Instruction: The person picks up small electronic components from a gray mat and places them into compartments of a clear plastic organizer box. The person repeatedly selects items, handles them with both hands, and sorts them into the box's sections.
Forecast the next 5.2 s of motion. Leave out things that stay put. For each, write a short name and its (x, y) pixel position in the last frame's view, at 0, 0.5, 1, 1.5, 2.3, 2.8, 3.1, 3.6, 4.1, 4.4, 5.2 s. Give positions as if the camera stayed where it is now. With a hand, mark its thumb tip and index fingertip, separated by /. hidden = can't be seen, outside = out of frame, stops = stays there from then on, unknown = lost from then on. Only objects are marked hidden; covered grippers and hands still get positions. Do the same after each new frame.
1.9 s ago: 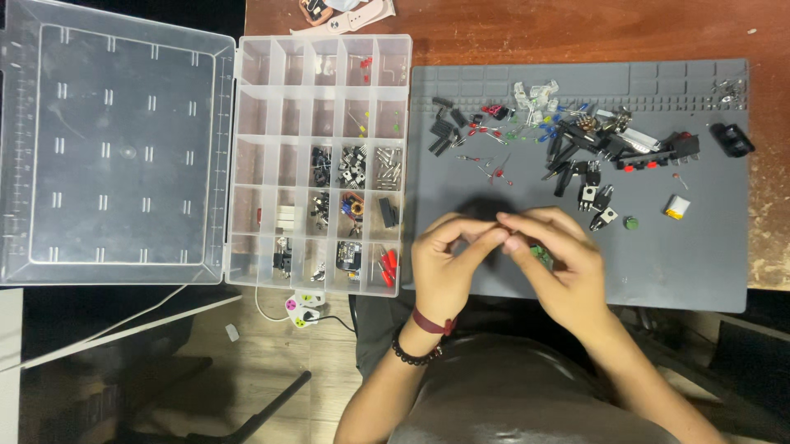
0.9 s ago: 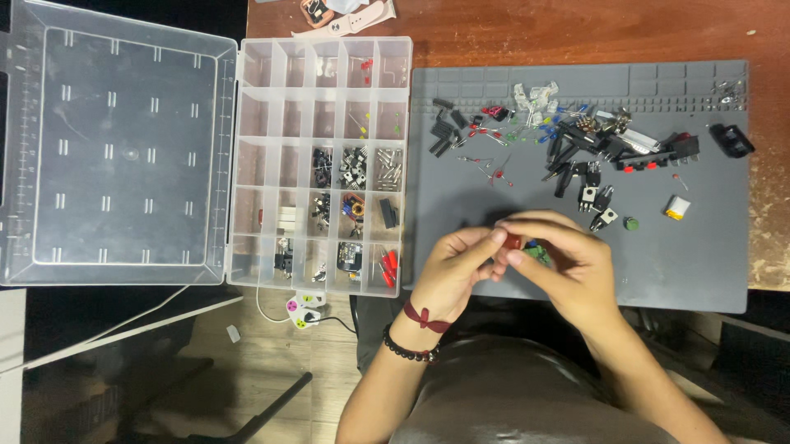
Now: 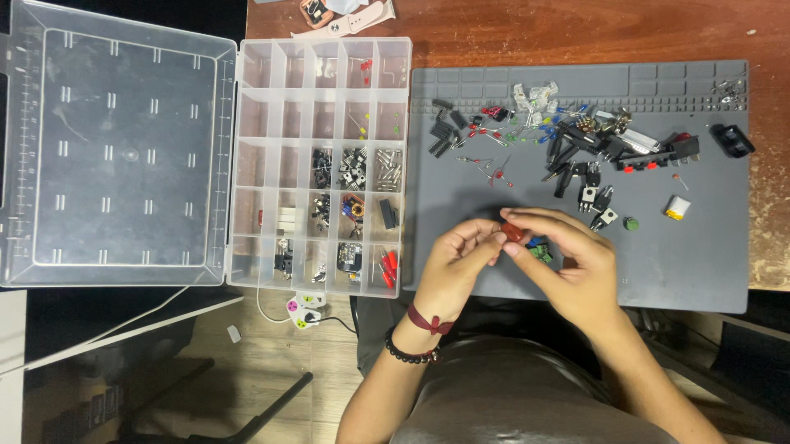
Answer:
left hand: (507, 234)/(511, 230) (524, 249)/(509, 231) (517, 239)/(518, 226) (507, 237)/(511, 231) (510, 236)/(512, 228) (506, 237)/(498, 226) (508, 231)/(502, 222) (501, 227)/(498, 213) (509, 233)/(504, 220) (518, 240)/(512, 224) (503, 230)/(509, 218)
right hand: (504, 244)/(510, 218) (506, 238)/(506, 232) (504, 237)/(510, 227) (502, 246)/(499, 221) (506, 239)/(504, 217) (506, 242)/(503, 222) (510, 233)/(513, 218) (505, 237)/(503, 240) (504, 238)/(508, 234) (505, 238)/(514, 225) (506, 242)/(509, 222)

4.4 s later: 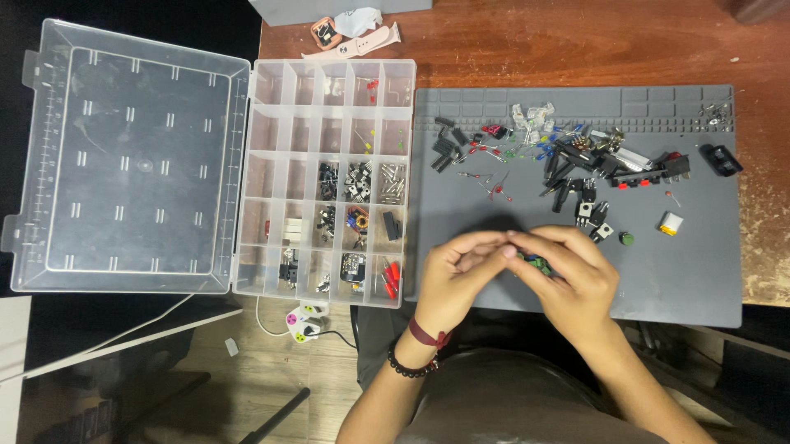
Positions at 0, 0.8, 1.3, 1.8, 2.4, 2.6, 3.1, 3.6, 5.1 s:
red-brown film capacitor: (510, 245) (503, 246) (513, 260) (512, 256) (513, 249) (516, 253) (516, 258) (516, 257) (505, 265)
left hand: (517, 252)/(512, 237) (503, 242)/(509, 231) (512, 243)/(524, 254) (505, 249)/(516, 271) (500, 241)/(511, 257) (513, 250)/(520, 252) (513, 253)/(516, 251) (508, 256)/(510, 245) (520, 277)/(510, 257)
right hand: (505, 250)/(513, 237) (506, 253)/(509, 234) (500, 263)/(512, 251) (513, 251)/(513, 247) (511, 256)/(512, 238) (522, 249)/(514, 236) (510, 263)/(509, 245) (512, 263)/(514, 247) (507, 269)/(510, 263)

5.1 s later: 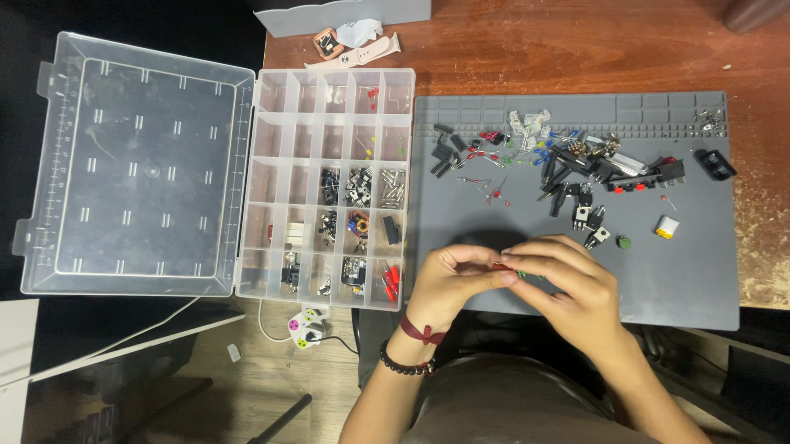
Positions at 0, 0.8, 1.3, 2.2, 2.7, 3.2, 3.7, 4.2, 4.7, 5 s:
red-brown film capacitor: (501, 266) (511, 271) (514, 273) (506, 261) (351, 238) (321, 235) (294, 233) (267, 230) stops
small red LED: (506, 202) (506, 202) (506, 202) (506, 202) (506, 202) (506, 202) (505, 203) (495, 215) (507, 240) (513, 239)
left hand: (517, 279)/(507, 259) (507, 267)/(518, 258) (512, 274)/(511, 261) (512, 267)/(517, 250) (350, 246)/(350, 239) (258, 229)/(266, 230) (289, 232)/(281, 228) (435, 233)/(435, 218) (504, 240)/(503, 236) (507, 238)/(509, 239)
right hand: (503, 270)/(506, 263) (510, 275)/(516, 262) (503, 272)/(506, 266) (512, 264)/(505, 255) (541, 249)/(540, 248) (557, 239)/(555, 236) (509, 209)/(512, 198) (505, 213)/(505, 211) (512, 238)/(512, 236) (518, 242)/(516, 237)

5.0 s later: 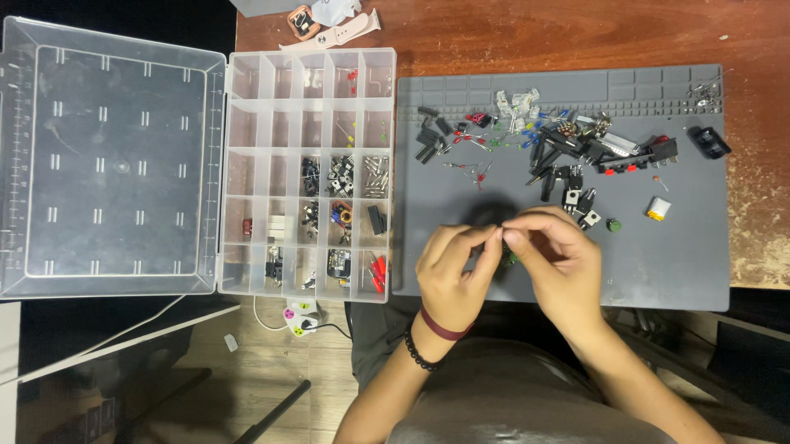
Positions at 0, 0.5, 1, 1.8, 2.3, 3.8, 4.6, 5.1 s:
small red LED: (502, 228) (505, 232) (510, 232) (500, 233) (501, 241) (492, 249) (473, 248) (339, 94)
left hand: (496, 229)/(497, 231) (504, 234)/(505, 228) (496, 238)/(510, 226) (492, 235)/(499, 228) (494, 239)/(500, 234) (485, 250)/(494, 245) (465, 250)/(471, 241) (340, 98)/(346, 96)
right hand: (508, 232)/(506, 227) (512, 231)/(508, 231) (507, 235)/(503, 234) (505, 235)/(502, 231) (504, 243)/(507, 236) (498, 247)/(498, 247) (486, 244)/(478, 243) (539, 227)/(533, 220)

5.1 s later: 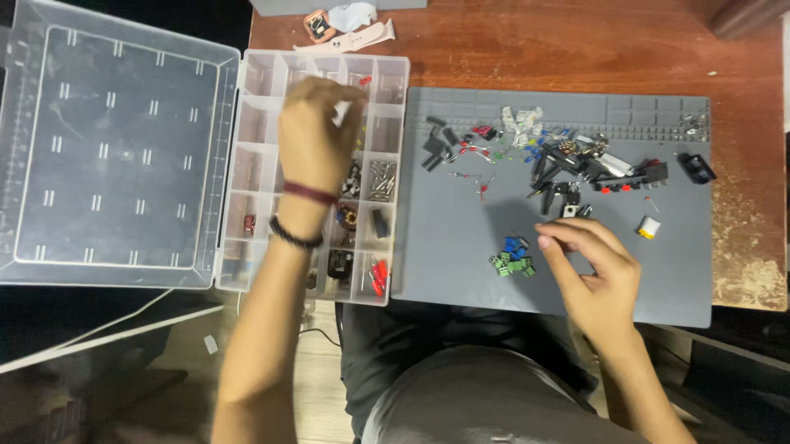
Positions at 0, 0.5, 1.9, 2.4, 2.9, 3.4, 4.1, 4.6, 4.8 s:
small diode with wire leads: (458, 174) (458, 174) (493, 243) (491, 252) (485, 248) (486, 256) (498, 253) (506, 257) (506, 258)
left hand: (358, 99)/(364, 98) (352, 88)/(357, 89) (490, 247)/(497, 240) (492, 253)/(493, 249) (475, 251)/(482, 248) (483, 254)/(491, 246) (497, 257)/(500, 253) (500, 258)/(511, 259) (500, 258)/(511, 258)
right hand: (544, 238)/(539, 231) (575, 243)/(570, 238) (499, 243)/(494, 231) (497, 245)/(491, 254) (499, 250)/(492, 249) (488, 261)/(484, 248) (507, 246)/(497, 251) (512, 258)/(510, 253) (511, 256)/(509, 257)

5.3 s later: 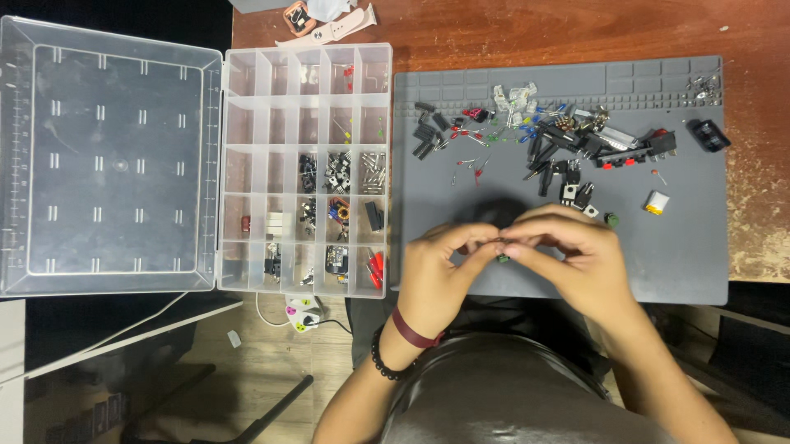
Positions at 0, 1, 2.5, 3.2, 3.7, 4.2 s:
small diode with wire leads: (501, 241) (378, 75) (365, 80) stops
small red LED: (460, 163) (460, 163) (452, 177) (448, 205) (469, 215) (484, 219)
left hand: (500, 244)/(500, 232) (375, 75)/(371, 76) (421, 209)/(418, 199) (437, 208)/(435, 184) (458, 216)/(466, 211) (475, 221)/(482, 218)
right hand: (507, 247)/(505, 236) (521, 244)/(520, 242) (450, 186)/(453, 180) (454, 207)/(452, 204) (469, 221)/(468, 209) (488, 215)/(494, 221)

